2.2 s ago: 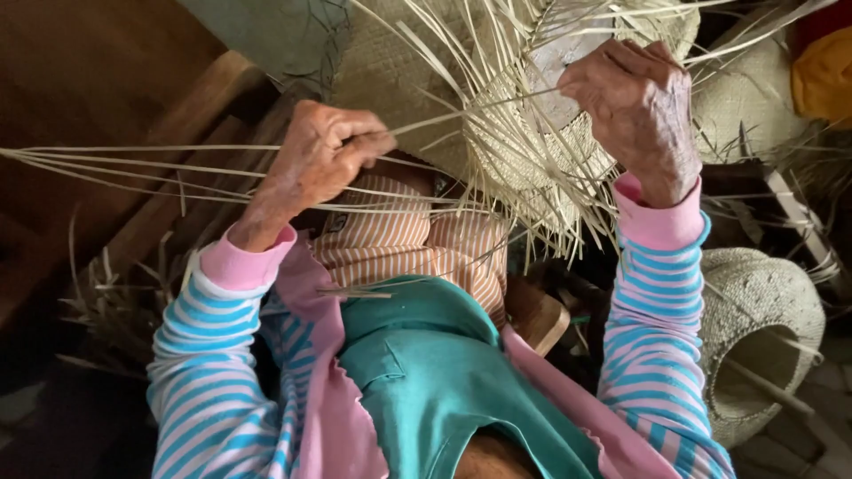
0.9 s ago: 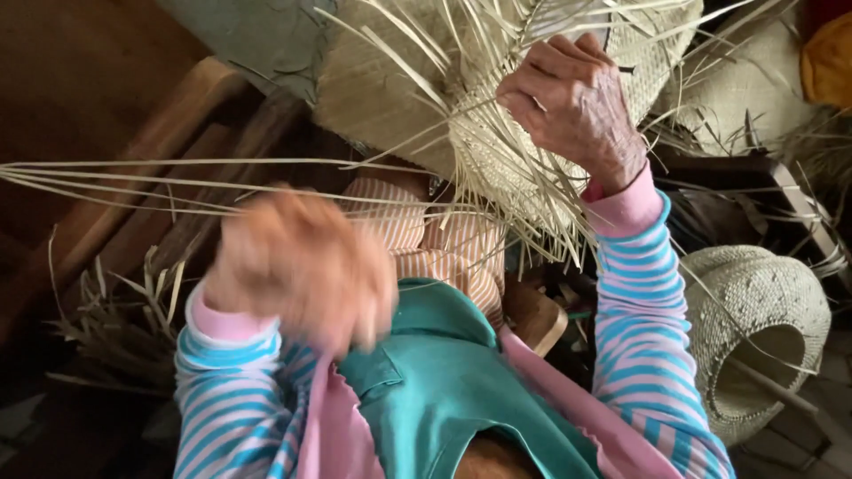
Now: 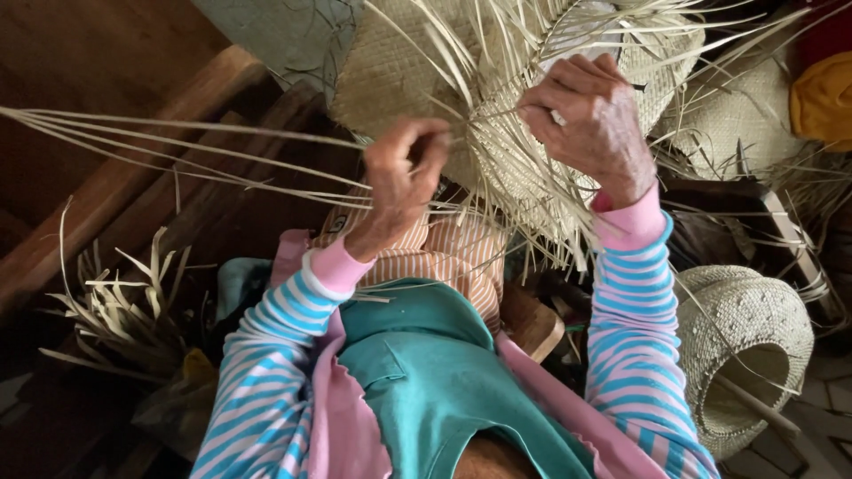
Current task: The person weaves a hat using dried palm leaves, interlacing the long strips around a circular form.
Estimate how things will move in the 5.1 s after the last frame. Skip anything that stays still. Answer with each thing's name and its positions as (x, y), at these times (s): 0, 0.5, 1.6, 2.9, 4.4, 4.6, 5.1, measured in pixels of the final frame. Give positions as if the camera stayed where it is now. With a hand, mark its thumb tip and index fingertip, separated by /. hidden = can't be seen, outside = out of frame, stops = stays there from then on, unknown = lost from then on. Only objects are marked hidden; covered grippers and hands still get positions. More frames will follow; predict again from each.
partly woven palm hat on round form: (559, 106) (560, 107) (569, 108) (579, 104) (573, 131) (573, 131) (633, 117)
long dried palm strip: hidden hidden hidden hidden (306, 244) (232, 268) (222, 267)
left hand: (435, 126)/(439, 123) (319, 256)/(379, 202) (478, 105)/(476, 111) (468, 106)/(471, 111) (203, 168)/(206, 182) (210, 125)/(209, 112) (548, 103)/(521, 107)
right hand: (524, 97)/(528, 108) (549, 98)/(546, 109) (537, 88)/(538, 104) (524, 127)/(551, 65) (484, 300)/(481, 298) (428, 278)/(430, 279) (827, 199)/(791, 172)

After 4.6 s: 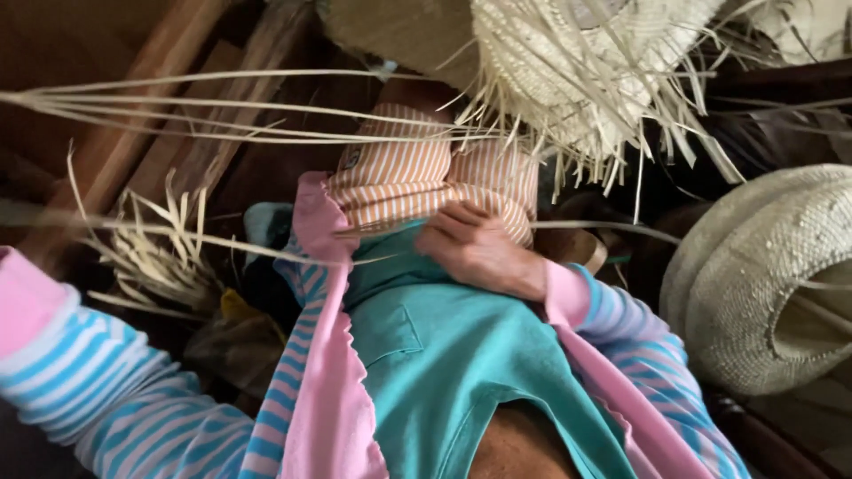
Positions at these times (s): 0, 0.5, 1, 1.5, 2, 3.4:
partly woven palm hat on round form: (586, 53) (670, 14) outside outside outside outside
left hand: (139, 91)/(132, 75) (548, 9)/(520, 21) outside outside outside (505, 2)/(485, 22)
right hand: (418, 245)/(423, 245) outside (550, 88)/(603, 3) (618, 119)/(649, 20) outside outside

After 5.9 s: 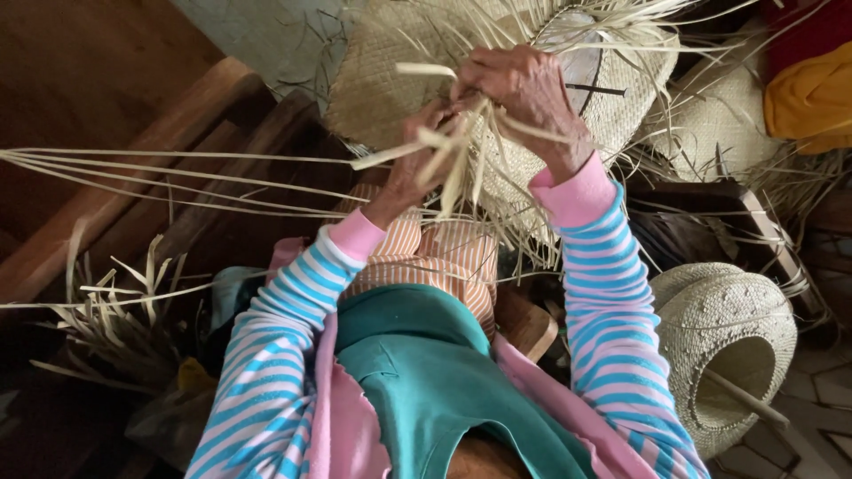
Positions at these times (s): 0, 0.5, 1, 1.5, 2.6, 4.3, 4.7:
left hand: (466, 124)/(469, 106) (461, 107)/(459, 133) (461, 122)/(463, 115) (468, 100)/(470, 128) (470, 104)/(476, 96) (477, 93)/(489, 97) (479, 89)/(478, 98)
right hand: (457, 80)/(461, 78) (465, 111)/(471, 116) (465, 72)/(468, 80) (475, 119)/(478, 114) (491, 58)/(493, 59) (485, 116)/(525, 31) (492, 75)/(489, 68)

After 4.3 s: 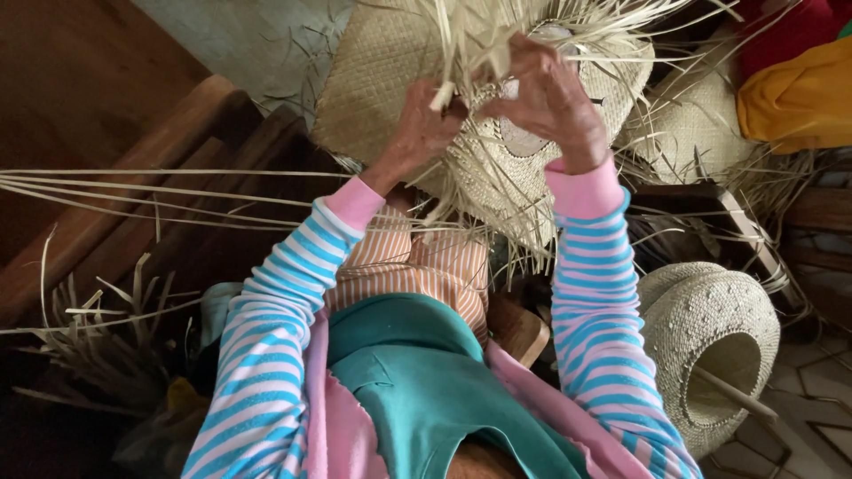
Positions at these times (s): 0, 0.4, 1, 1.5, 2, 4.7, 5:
left hand: (462, 97)/(474, 100) (464, 94)/(463, 102) (465, 107)/(473, 104) (478, 84)/(480, 93) (478, 77)/(481, 94) (487, 66)/(485, 86) (488, 78)/(493, 71)
right hand: (470, 118)/(504, 36) (476, 79)/(472, 72) (475, 70)/(486, 67) (473, 58)/(485, 60) (489, 62)/(496, 64) (482, 67)/(503, 60) (492, 48)/(502, 48)

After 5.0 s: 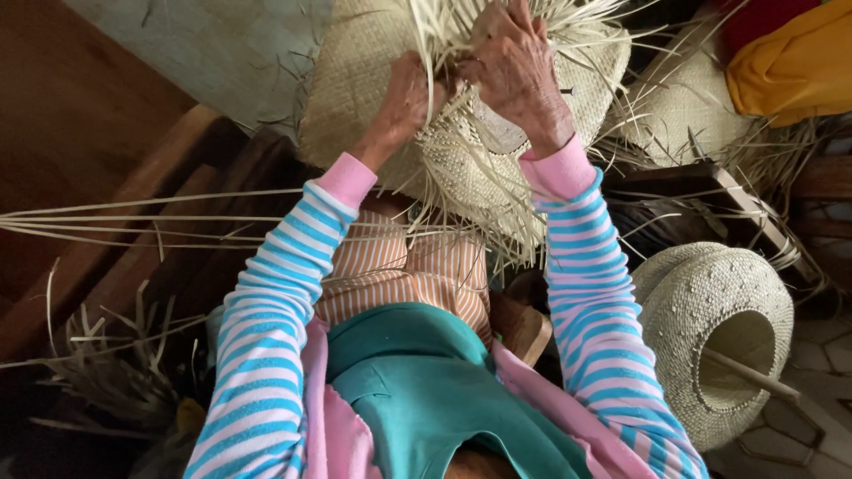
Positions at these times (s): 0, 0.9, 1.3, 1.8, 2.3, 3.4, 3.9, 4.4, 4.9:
partly woven palm hat on round form: (509, 113) (509, 110) (510, 110) (510, 105) (517, 98) (532, 114) (521, 109) (532, 113) (544, 93)
left hand: (454, 84)/(460, 76) (462, 76)/(459, 81) (464, 71)/(463, 80) (459, 54)/(464, 78) (466, 63)/(450, 88) (478, 78)/(462, 82) (454, 74)/(445, 81) (444, 51)/(432, 68) outside
right hand: (459, 55)/(469, 53) (468, 57)/(476, 75) (470, 66)/(469, 59) (471, 53)/(473, 53) (468, 73)/(470, 77) (523, 44)/(515, 49) (462, 25)/(498, 23) (516, 72)/(470, 56) (539, 181)/(466, 159)

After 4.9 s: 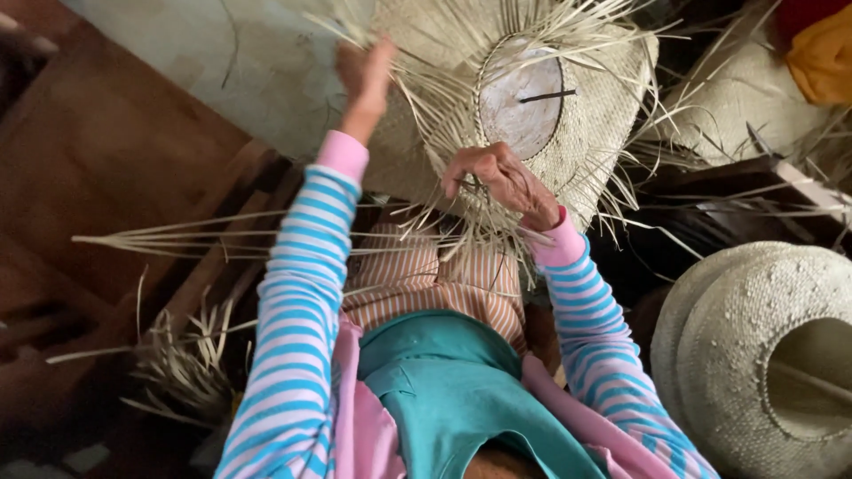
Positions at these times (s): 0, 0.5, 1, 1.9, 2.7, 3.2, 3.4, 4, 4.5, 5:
partly woven palm hat on round form: (522, 120) (487, 108) (471, 101) (469, 86) stops
long dried palm strip: (213, 333) (213, 333) (213, 333) (419, 242) (450, 262) (485, 191) (548, 136) (477, 124) (413, 34) (355, 134)
left hand: (382, 43)/(374, 51) (421, 146)/(402, 133) (329, 110)/(365, 131) (409, 251)/(400, 264) (438, 265)/(440, 256) (382, 197)/(392, 195) (444, 135)/(435, 165) (425, 131)/(430, 151) (314, 119)/(312, 130) (296, 145)/(301, 164)
right hand: (529, 198)/(466, 183) (469, 150)/(429, 182) (456, 153)/(431, 189) (551, 255)/(538, 245) (456, 282)/(452, 268) (673, 178)/(653, 173) (665, 117)/(638, 117) (550, 88)/(529, 85) (632, 120)/(665, 83) (392, 81)/(401, 86)

